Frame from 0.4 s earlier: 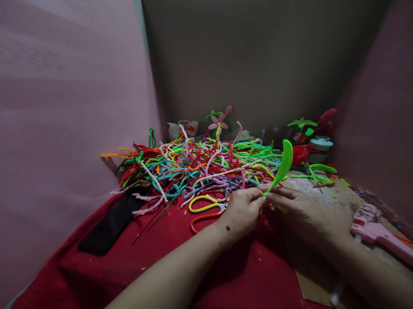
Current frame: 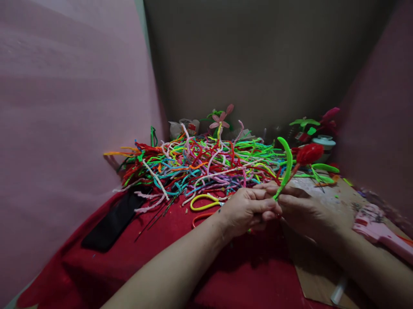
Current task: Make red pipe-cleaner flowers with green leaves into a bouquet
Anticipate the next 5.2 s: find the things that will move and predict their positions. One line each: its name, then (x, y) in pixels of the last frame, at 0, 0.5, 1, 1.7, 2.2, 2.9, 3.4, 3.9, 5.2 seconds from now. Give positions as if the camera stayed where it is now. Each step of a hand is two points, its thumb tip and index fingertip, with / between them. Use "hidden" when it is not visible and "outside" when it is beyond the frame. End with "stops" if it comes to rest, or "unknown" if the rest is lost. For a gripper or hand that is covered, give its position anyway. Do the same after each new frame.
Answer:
left hand: (279, 203)/(280, 213) (268, 200)/(273, 204) (267, 196)/(270, 206) (273, 197)/(269, 206) (276, 197)/(270, 206) (266, 200)/(267, 201) (275, 198)/(271, 208) (272, 193)/(269, 189) (314, 205)/(326, 200)
right hand: (274, 199)/(264, 188) (269, 196)/(267, 193) (271, 197)/(266, 189) (272, 196)/(270, 190) (271, 196)/(267, 195) (271, 197)/(273, 198) (271, 196)/(273, 200) (274, 191)/(268, 196) (279, 198)/(273, 209)

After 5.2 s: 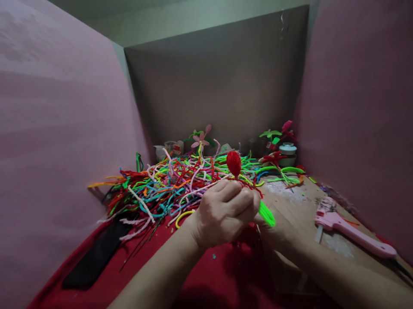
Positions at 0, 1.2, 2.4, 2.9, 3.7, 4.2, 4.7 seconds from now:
red pipe-cleaner flower with green leaf: (244, 183) (253, 179) (251, 184) (248, 179) (250, 184) (247, 182) (246, 182)
left hand: (255, 207)/(262, 202) (240, 207)/(243, 209) (232, 210)/(238, 213) (239, 203)/(237, 212) (234, 210)/(239, 216) (243, 207)/(244, 218) (237, 209)/(242, 214)
right hand: (237, 205)/(236, 215) (240, 198)/(240, 203) (237, 201)/(238, 208) (239, 202)/(233, 202) (237, 205)/(238, 209) (235, 203)/(238, 210) (232, 206)/(238, 213)

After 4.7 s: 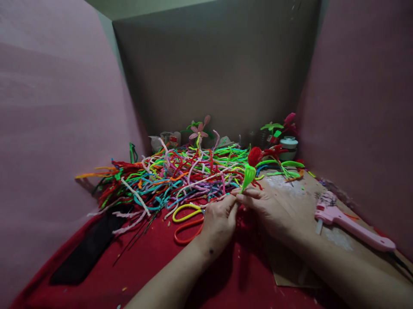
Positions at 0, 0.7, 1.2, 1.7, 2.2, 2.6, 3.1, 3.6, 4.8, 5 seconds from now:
left hand: (238, 203)/(243, 208) (242, 200)/(243, 211) (241, 206)/(244, 217) (239, 206)/(241, 210) (236, 202)/(240, 209) (240, 199)/(238, 209) (239, 202)/(239, 211) (240, 201)/(241, 211) (239, 203)/(240, 216) (242, 202)/(241, 215)
right hand: (234, 200)/(240, 207) (241, 197)/(234, 199) (242, 202)/(235, 194) (240, 198)/(244, 203) (237, 196)/(239, 201) (241, 196)/(236, 201) (236, 196)/(237, 200) (238, 199)/(239, 207) (236, 198)/(232, 200) (240, 197)/(232, 195)

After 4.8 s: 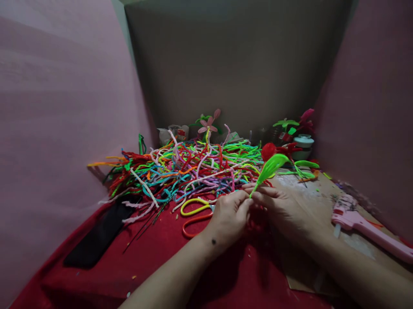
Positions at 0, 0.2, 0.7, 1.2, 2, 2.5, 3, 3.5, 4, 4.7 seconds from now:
left hand: (252, 200)/(252, 214) (257, 199)/(255, 213) (256, 207)/(252, 206) (252, 204)/(249, 204) (254, 196)/(254, 207) (249, 204)/(250, 203) (257, 196)/(255, 207) (253, 199)/(254, 211) (251, 198)/(255, 207) (259, 204)/(258, 213)
right hand: (251, 195)/(246, 197) (255, 195)/(245, 191) (253, 191)/(247, 189) (251, 195)/(247, 195) (253, 196)/(248, 199) (255, 195)/(252, 195) (255, 195)/(244, 192) (257, 192)/(253, 198) (251, 194)/(246, 197) (258, 200)/(254, 194)

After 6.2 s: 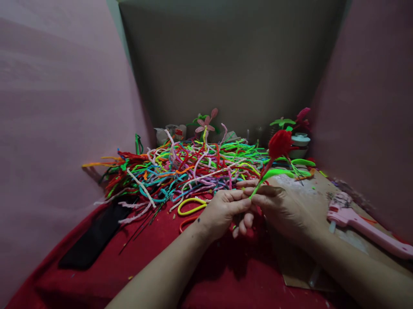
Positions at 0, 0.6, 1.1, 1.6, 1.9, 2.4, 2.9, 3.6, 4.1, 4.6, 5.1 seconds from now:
left hand: (254, 200)/(257, 211) (243, 199)/(248, 207) (251, 196)/(250, 206) (244, 196)/(248, 203) (250, 195)/(248, 204) (249, 194)/(249, 204) (240, 201)/(243, 200) (251, 199)/(251, 207) (253, 199)/(254, 209) (247, 200)/(252, 207) (253, 205)/(255, 213)

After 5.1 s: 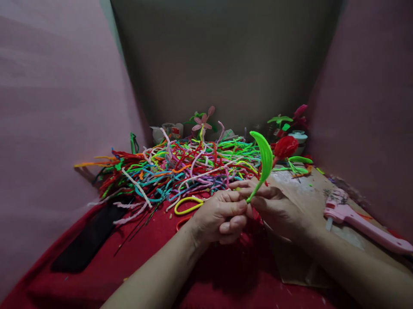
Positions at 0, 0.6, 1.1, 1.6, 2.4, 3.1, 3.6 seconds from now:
left hand: (249, 203)/(251, 212) (244, 200)/(249, 202) (249, 200)/(252, 209) (240, 201)/(245, 199) (247, 194)/(249, 203) (244, 190)/(246, 199) (241, 196)/(244, 201)
right hand: (250, 198)/(239, 193) (244, 193)/(245, 197) (249, 194)/(239, 189) (247, 192)/(237, 187) (248, 192)/(237, 186) (246, 189)/(237, 185) (242, 193)/(238, 192)

